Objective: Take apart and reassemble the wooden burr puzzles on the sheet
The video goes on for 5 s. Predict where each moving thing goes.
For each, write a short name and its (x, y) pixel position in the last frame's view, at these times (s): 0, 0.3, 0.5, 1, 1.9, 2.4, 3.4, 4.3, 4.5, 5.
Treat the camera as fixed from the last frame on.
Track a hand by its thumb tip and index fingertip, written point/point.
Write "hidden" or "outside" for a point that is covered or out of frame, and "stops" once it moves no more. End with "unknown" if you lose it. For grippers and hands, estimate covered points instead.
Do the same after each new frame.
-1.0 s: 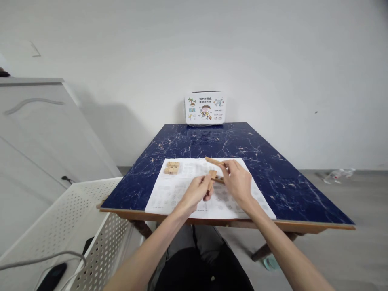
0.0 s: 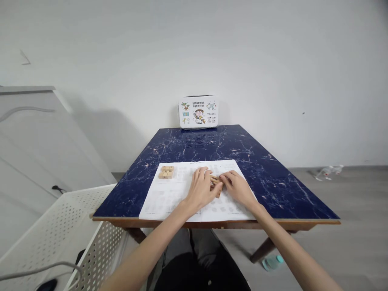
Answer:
slotted flat brown wooden piece: (216, 179) (220, 182) (214, 177) (200, 171) (186, 170) stops
left hand: (220, 185)/(214, 175) (226, 188)/(221, 174) (220, 182)/(215, 170) (202, 177)/(202, 169) (189, 180)/(192, 175) (151, 187)/(151, 192) (149, 186)/(149, 191) (148, 186)/(146, 195) (149, 186)/(147, 194) (150, 187)/(149, 191)
right hand: (223, 177)/(220, 179) (225, 176)/(223, 173) (223, 177)/(223, 172) (223, 178)/(223, 173) (224, 179)/(223, 175) (223, 184)/(221, 183) (226, 190)/(228, 197) (228, 190)/(232, 199) (226, 191)/(232, 199) (226, 189)/(238, 203)

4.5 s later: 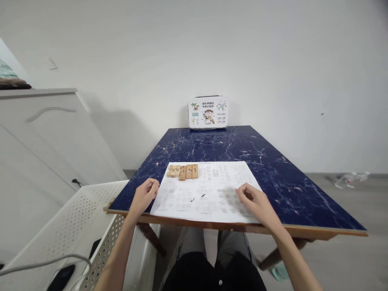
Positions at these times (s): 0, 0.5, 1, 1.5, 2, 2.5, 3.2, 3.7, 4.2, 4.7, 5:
notched pale wooden block: (174, 171) (174, 171) (174, 171) (173, 169) (169, 166) (179, 188) (181, 191) stops
notched pale wooden block: (170, 171) (170, 171) (170, 171) (170, 171) (170, 171) (170, 171) (170, 171) (165, 183) (175, 194) stops
notched pale wooden block: (178, 171) (178, 171) (178, 171) (178, 171) (178, 171) (178, 171) (178, 171) (178, 171) (178, 171) (178, 171) (169, 174)
left hand: (160, 182)/(158, 190) (161, 183)/(160, 187) (175, 177)/(173, 160) (176, 178)/(177, 162) (171, 172)/(170, 156) (186, 195)/(180, 179) (172, 178)/(170, 163) (171, 191)/(168, 174) (184, 204)/(180, 181) (178, 178)/(179, 161) (174, 181)/(173, 166)
right hand: (236, 191)/(242, 199) (236, 189)/(249, 204) (235, 190)/(247, 203) stops

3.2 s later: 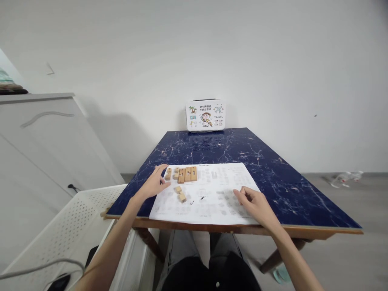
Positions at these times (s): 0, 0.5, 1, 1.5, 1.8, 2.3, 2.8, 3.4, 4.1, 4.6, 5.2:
slotted flat brown wooden piece: (194, 174) (194, 174) (194, 174) (194, 174) (194, 174) (194, 174) (194, 174) (194, 174) (209, 174) stops
notched pale wooden block: (180, 194) (180, 194) (180, 194) (180, 194) (180, 194) (180, 194) (179, 191) (181, 190) (193, 187) (197, 185) (193, 179)
notched pale wooden block: (168, 174) (164, 186) (174, 197) (176, 197) (176, 197) (176, 197) (174, 192) (175, 193) (175, 191) stops
notched pale wooden block: (176, 173) (176, 173) (176, 173) (176, 173) (168, 177) (169, 200) (170, 195) stops
left hand: (171, 181)/(170, 166) (171, 194)/(167, 177) (184, 207)/(179, 184) (178, 181)/(178, 164) (174, 184)/(172, 169) (183, 208)/(174, 186) (184, 197)/(176, 186) (185, 199)/(179, 184) (198, 198)/(191, 179) (202, 176)/(202, 173) (195, 183)/(195, 173)
right hand: (235, 191)/(245, 203) (235, 191)/(246, 205) (234, 192)/(246, 205) (234, 192)/(245, 204) (234, 192)/(245, 204) (234, 192)/(245, 204) (224, 191)/(237, 199) (194, 181)/(194, 167) (204, 184)/(206, 165) (213, 169)/(213, 168) (212, 169)/(212, 171)

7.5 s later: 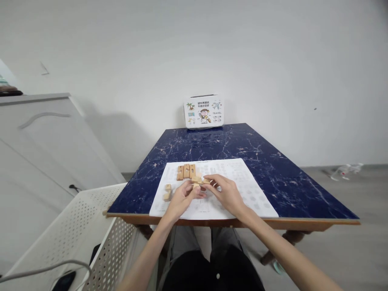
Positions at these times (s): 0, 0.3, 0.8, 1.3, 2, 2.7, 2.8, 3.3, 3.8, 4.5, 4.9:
notched pale wooden block: (199, 181) (202, 178) (207, 180) (196, 182) (211, 169) (201, 174) (201, 174) (202, 175) (207, 178) (185, 178) (185, 182)
notched pale wooden block: (167, 192) (167, 192) (167, 192) (183, 189) (190, 181) (194, 180) (194, 180) (196, 181) (197, 182) (182, 181) (181, 185)
left hand: (202, 187)/(202, 183) (201, 186)/(199, 186) (173, 190)/(164, 189) (192, 194)/(188, 188) (189, 185)/(195, 185) (196, 183)/(200, 178) (196, 183)/(200, 178) (197, 184)/(199, 179) (196, 183)/(203, 184) (188, 179)/(188, 184) (187, 183)/(188, 191)
right hand: (205, 185)/(203, 180) (208, 181)/(209, 178) (210, 183)/(211, 179) (192, 192)/(190, 190) (209, 175)/(207, 176) (198, 187)/(207, 180) (198, 186)/(206, 181) (198, 190)/(207, 186) (197, 191)/(207, 190) (207, 187)/(204, 181) (207, 185)/(205, 184)

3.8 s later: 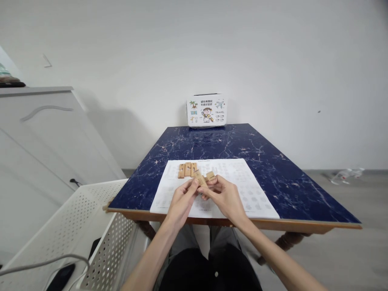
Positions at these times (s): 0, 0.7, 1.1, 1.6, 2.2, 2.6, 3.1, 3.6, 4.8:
notched pale wooden block: (209, 176) (186, 176) (186, 180) (187, 183) (188, 184) (187, 184) (188, 185) (192, 186) (191, 190)
notched pale wooden block: hidden (202, 188) (201, 182) (198, 186) (198, 189) (196, 188) (196, 189) (197, 189) (194, 193)
notched pale wooden block: (201, 179) (185, 178) (184, 182) (186, 185) (187, 186) (186, 187) (187, 189) (191, 189) (189, 191)
left hand: (199, 181)/(205, 183) (190, 177)/(190, 182) (189, 181)/(189, 189) (192, 185)/(192, 189) (192, 186)/(194, 187) (192, 185)/(193, 188) (191, 186)/(191, 185) (194, 185)/(199, 179) (200, 204)/(198, 178)
right hand: (200, 188)/(209, 188) (208, 186)/(206, 179) (208, 184)/(206, 183) (201, 186)/(198, 186) (196, 183)/(195, 181) (199, 180)/(192, 188) (200, 190)/(196, 183) (198, 195)/(197, 182) (197, 184)/(198, 196)

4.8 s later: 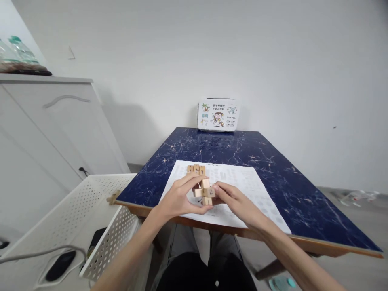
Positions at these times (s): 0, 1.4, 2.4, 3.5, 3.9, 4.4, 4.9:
slotted flat brown wooden piece: (202, 171) (205, 175) (214, 182) (210, 178) (207, 184) (204, 187) (190, 174)
slotted flat brown wooden piece: (196, 169) (200, 176) (202, 183) stops
slotted flat brown wooden piece: (190, 169) hidden (196, 178) (198, 181) (203, 184) (213, 186) (196, 169)
notched pale wooden block: (204, 191) (251, 166) stops
notched pale wooden block: (207, 195) (251, 166) stops
notched pale wooden block: (203, 192) (251, 166) stops
left hand: (210, 207)/(210, 179) (209, 182)/(208, 170) (192, 182)/(189, 182) (192, 179)/(189, 188) (197, 182)/(193, 191) (204, 184)/(203, 193) (189, 175)/(187, 183)
right hand: (211, 186)/(210, 199) (224, 182)/(222, 176) (210, 189)/(213, 175) (208, 193)/(210, 166) (207, 202)/(207, 170) (204, 205)/(206, 172) (203, 191)/(205, 172)

